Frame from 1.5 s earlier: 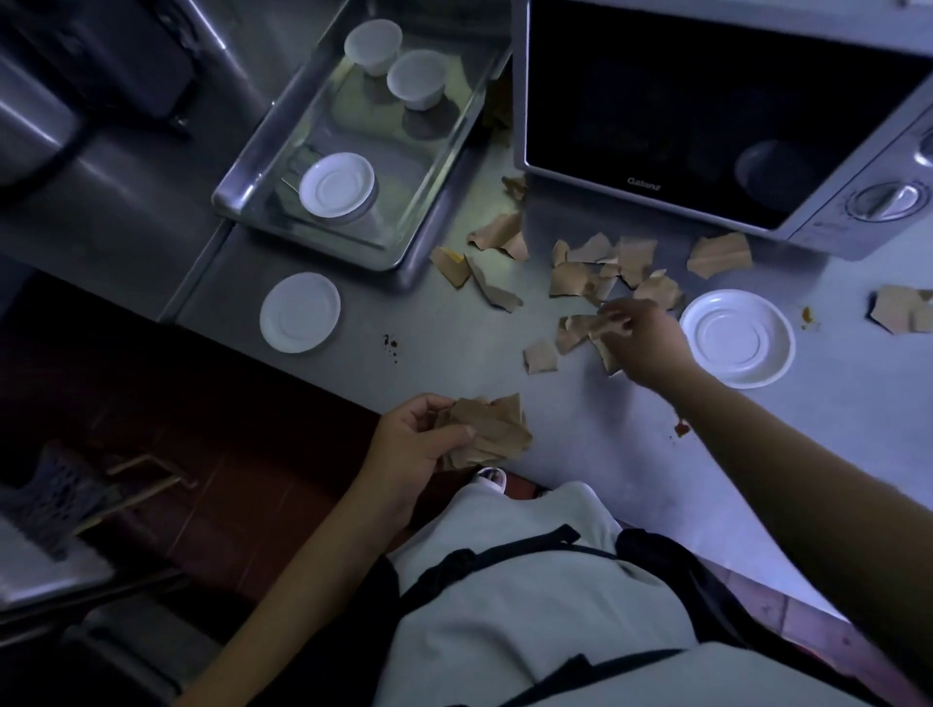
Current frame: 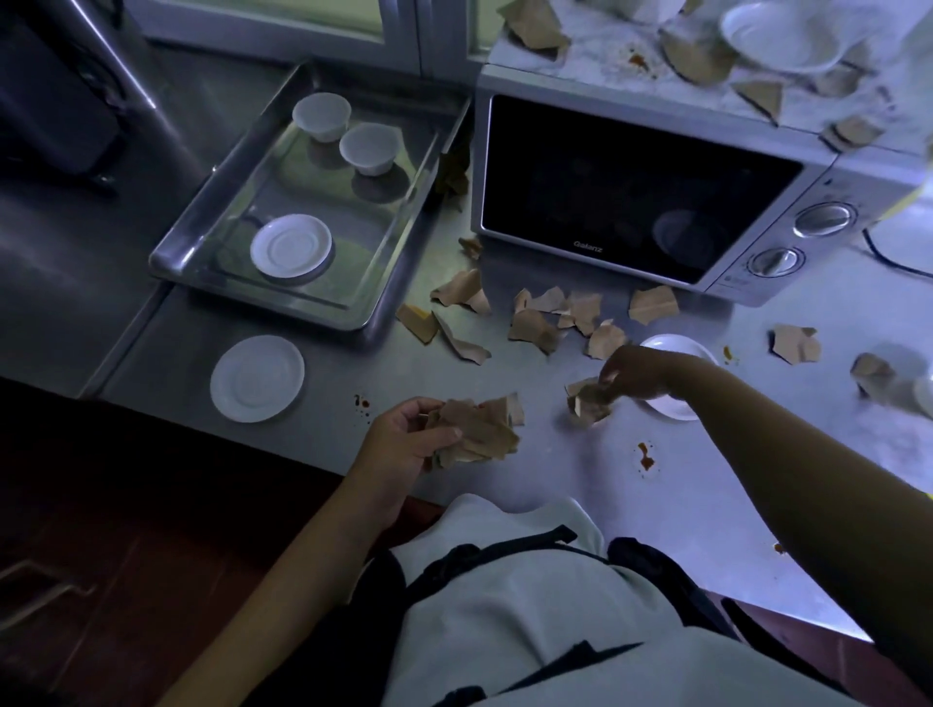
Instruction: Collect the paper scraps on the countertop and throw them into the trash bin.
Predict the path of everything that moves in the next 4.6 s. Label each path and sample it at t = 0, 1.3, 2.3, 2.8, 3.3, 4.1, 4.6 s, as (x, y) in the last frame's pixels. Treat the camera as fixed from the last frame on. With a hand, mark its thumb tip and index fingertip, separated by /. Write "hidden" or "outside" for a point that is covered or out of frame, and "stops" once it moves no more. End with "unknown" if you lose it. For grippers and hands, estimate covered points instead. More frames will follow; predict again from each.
bunch of brown paper scraps: (478, 430) (442, 454) (507, 436) (523, 451) (431, 477) (454, 515) (526, 508)
small stack of brown paper scraps: (589, 401) (594, 401) (540, 440) hidden hidden hidden hidden
small square paper scrap: (509, 408) (509, 408) (509, 408) (509, 408) (511, 408) (532, 421) (545, 481)
left hand: (459, 432)/(458, 415) (423, 460)/(419, 442) (510, 440)/(520, 419) (515, 455)/(520, 435) (423, 484)/(418, 462) (447, 523)/(436, 502) (519, 509)/(510, 487)
right hand: (601, 392)/(601, 388) (585, 397)/(577, 382) (525, 426)/(545, 425) (537, 409)/(547, 426) (506, 419)/(519, 387) (548, 414)/(545, 418) (563, 470)/(558, 472)

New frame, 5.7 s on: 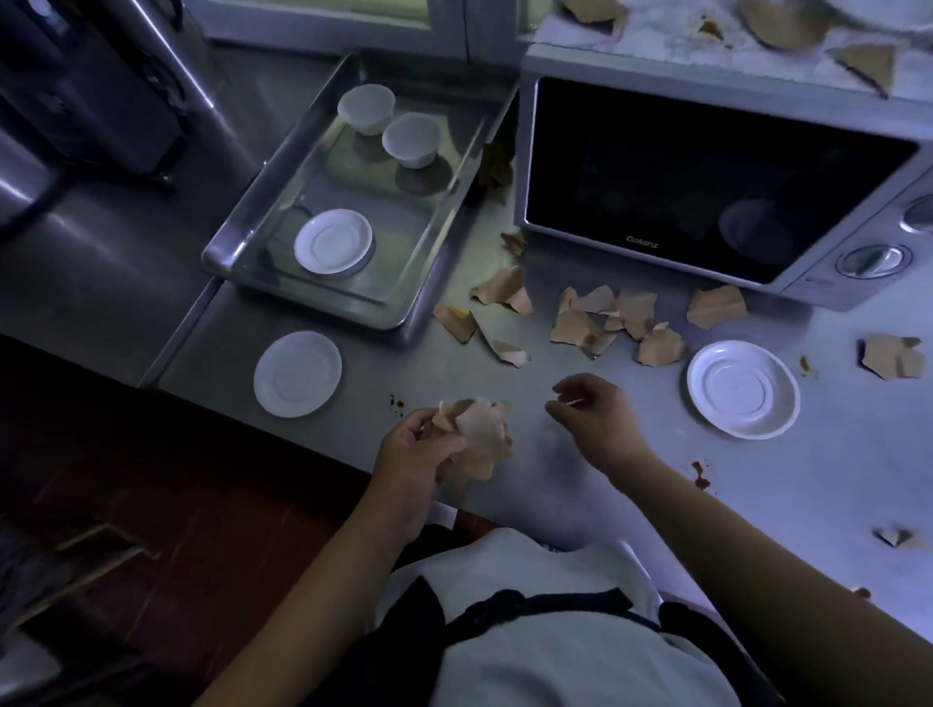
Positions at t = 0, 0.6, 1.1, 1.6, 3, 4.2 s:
bunch of brown paper scraps: (474, 437) (375, 372) (428, 381) (419, 385) (586, 432) (545, 392)
long narrow paper scrap: (500, 343) (488, 334) (472, 395) (434, 389) hidden hidden
brown paper scrap with yellow patch: (455, 322) (455, 322) (455, 322) (455, 322) (469, 333) (536, 383)
left hand: (461, 443)/(461, 418) (364, 377)/(364, 360) (422, 381)/(425, 362) (424, 388)/(435, 368) (458, 321)/(461, 304) (528, 400)/(514, 404)
right hand: (548, 403)/(552, 390) (502, 351)/(491, 352) (494, 381)/(465, 380) (445, 386)/(439, 382) (599, 439)/(590, 439) (547, 397)/(552, 393)

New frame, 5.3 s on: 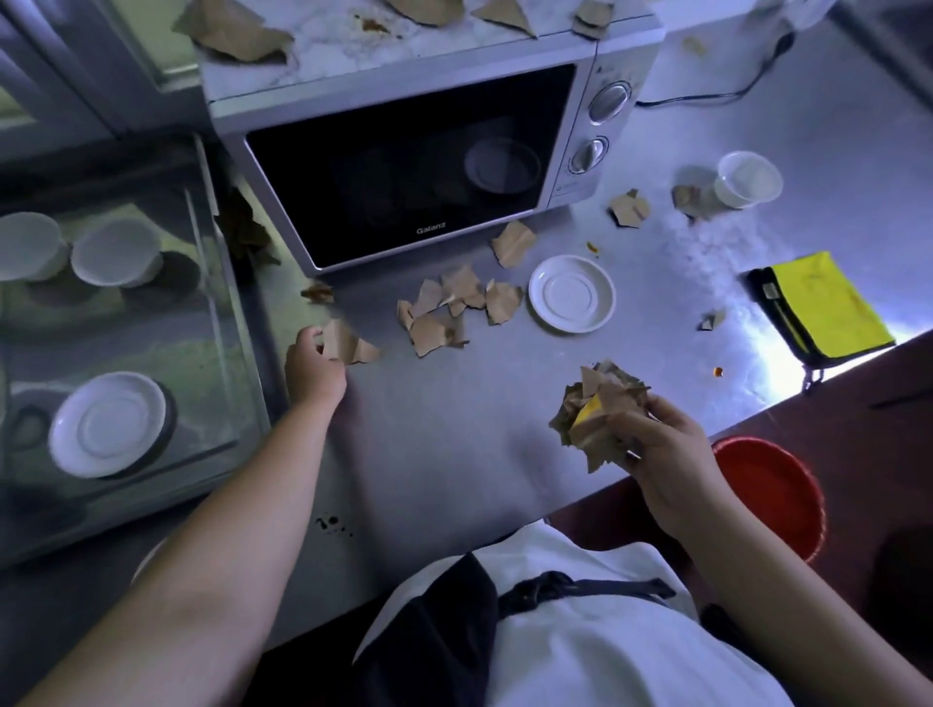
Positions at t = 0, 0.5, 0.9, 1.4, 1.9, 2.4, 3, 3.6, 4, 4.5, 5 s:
bunch of brown paper scraps: (601, 414) (509, 387) (458, 399) (482, 421) (535, 420) (641, 496) (691, 542) (731, 548) (711, 514) stops
large folded brown paper scrap: (345, 343) (459, 387) (517, 420) hidden hidden hidden hidden hidden hidden hidden hidden
left hand: (326, 361)/(319, 332) (443, 396)/(448, 383) (501, 432)/(492, 427) (570, 429)/(534, 386) (649, 447)/(650, 407) (762, 570)/(767, 521) (914, 581)/(927, 560) (846, 515)/(839, 504) (798, 507)/(796, 497) (842, 478)/(847, 469) (697, 421)/(705, 411)
right hand: (607, 426)/(603, 401) (539, 388)/(535, 372) (519, 411)/(508, 388) (604, 422)/(567, 411) (668, 441)/(663, 417) (780, 561)/(782, 544) outside (846, 544)/(842, 544) (821, 511)/(827, 518) (868, 487)/(864, 485) (778, 437)/(775, 431)

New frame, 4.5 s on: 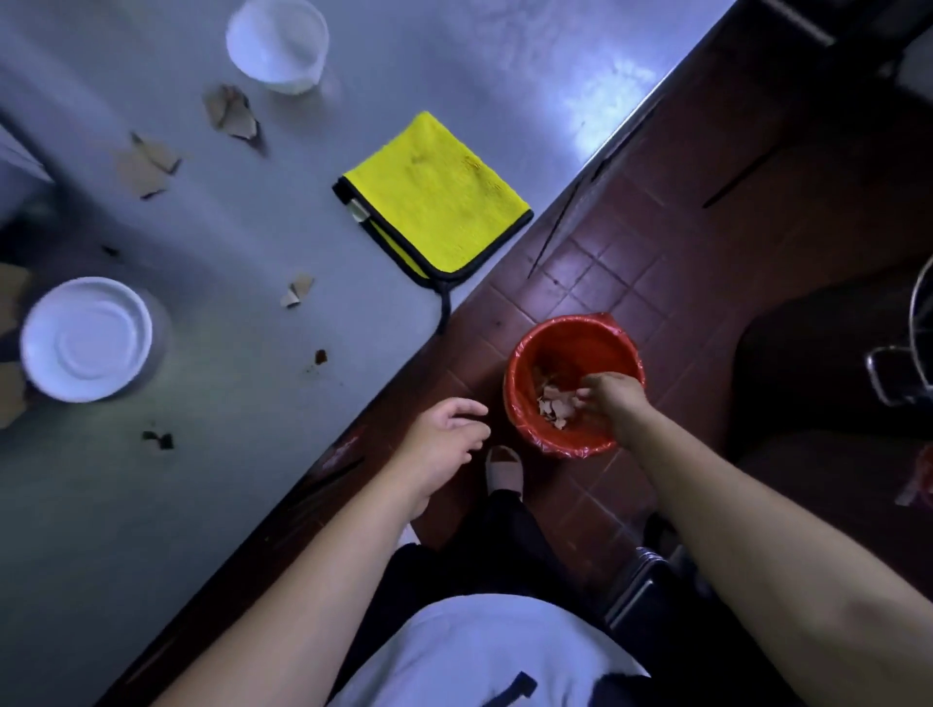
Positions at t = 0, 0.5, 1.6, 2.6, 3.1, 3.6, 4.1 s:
tiny folded paper scrap: (297, 290) (297, 290) (281, 244) hidden hidden hidden hidden
creased grey-brown paper scrap: (230, 112) (230, 112) (230, 112) (246, 137) (212, 192) (298, 216) (374, 269)
left hand: (486, 430)/(491, 415) (173, 512)/(172, 497) (129, 436)/(133, 418) (122, 499)/(121, 484) (93, 455)/(93, 438) (103, 241)/(110, 226) (156, 170)/(129, 146)
right hand: (585, 381)/(579, 382) (340, 451)/(323, 451) (287, 233)/(284, 238) (218, 111)/(213, 105) (192, 199)/(223, 182) (294, 196)/(294, 202) (364, 246)/(369, 255)

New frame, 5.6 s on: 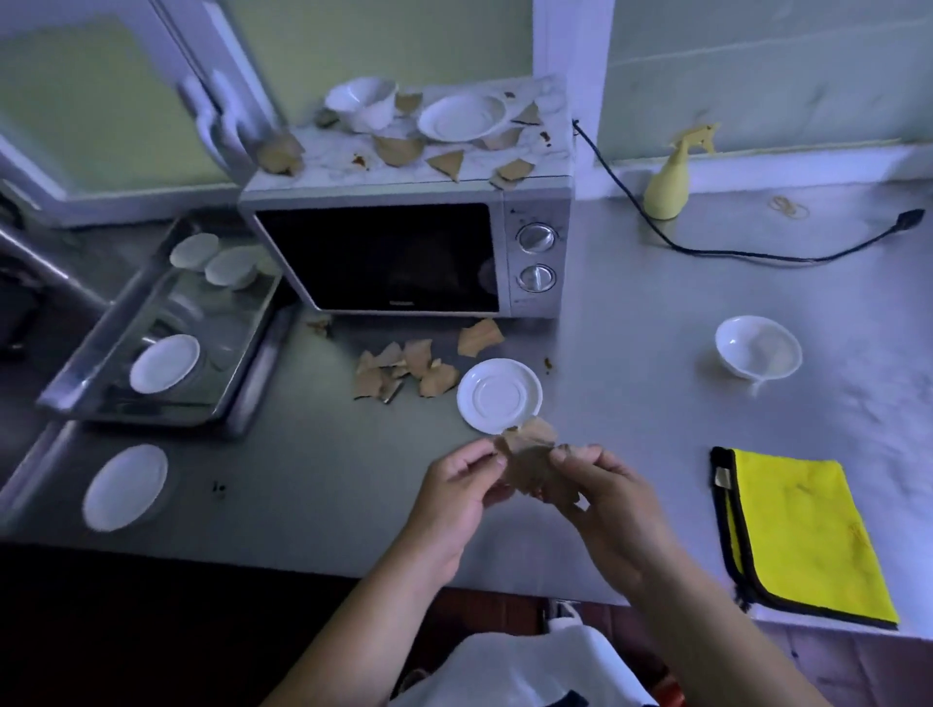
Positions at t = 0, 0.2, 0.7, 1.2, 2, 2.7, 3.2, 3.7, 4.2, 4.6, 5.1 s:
small bundle of brown paper scraps: (534, 458) (438, 489) (253, 563) (222, 518) (230, 460) (233, 437) (218, 428) (175, 455) (159, 462) (201, 443) (237, 443)
wide brown paper scrap: (372, 380) (372, 380) (372, 380) (372, 380) (370, 379) (274, 412) hidden hidden hidden hidden hidden
small crumpled brown paper scrap: (319, 325) (319, 325) (319, 325) (319, 325) (319, 325) (319, 325) (319, 325) (319, 325) (277, 350) (202, 441) hidden
left hand: (501, 461)/(521, 453) (407, 498)/(429, 478) (252, 567)/(250, 550) (206, 541)/(227, 515) (220, 470)/(228, 456) (228, 449)/(230, 437) (199, 428)/(223, 421) (166, 469)/(173, 463) (150, 477)/(156, 468) (197, 453)/(195, 440) (238, 451)/(237, 436)
right hand: (551, 462)/(575, 473) (447, 490)/(466, 503) (287, 550)/(273, 560) (233, 528)/(235, 523) (364, 374)/(394, 369) (272, 417)/(275, 416) (232, 433)/(240, 432) (285, 362)/(299, 340) (266, 354)/(271, 362) (212, 439)/(202, 433) (248, 439)/(257, 422)

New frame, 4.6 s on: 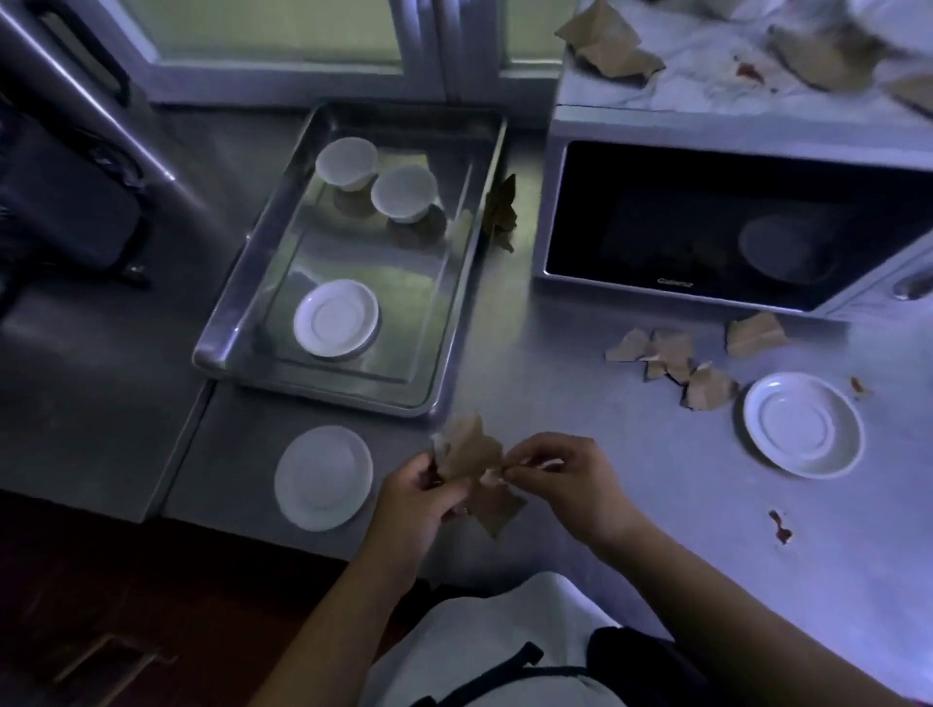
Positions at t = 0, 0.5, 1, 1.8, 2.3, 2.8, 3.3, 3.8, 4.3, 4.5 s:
small bundle of brown paper scraps: (475, 469) (530, 478) (499, 480) (475, 488) (463, 499) (463, 496) (462, 496) (473, 497) (475, 504) (472, 506)
rounded brown paper scrap: (710, 388) (710, 388) (700, 391) (682, 381) (663, 381) (637, 375) (618, 383) (747, 336) (684, 362) (679, 363)
rectangular brown paper scrap: (755, 334) (755, 334) (755, 334) (755, 334) (755, 334) (755, 334) (755, 334) (730, 335) (704, 336) (717, 342)
left hand: (469, 481)/(470, 466) (525, 485)/(533, 470) (488, 488)/(498, 472) (466, 496)/(469, 475) (452, 507)/(456, 491) (454, 508)/(458, 494) (451, 504)/(454, 493) (463, 507)/(467, 495) stops
right hand: (511, 476)/(505, 471) (545, 475)/(555, 453) (716, 390)/(716, 374) (697, 366)/(692, 361) (650, 372)/(680, 358) (651, 367)/(654, 362) (597, 358)/(633, 356) (776, 334)/(799, 347) (669, 359)/(694, 358) (686, 349)/(721, 324)

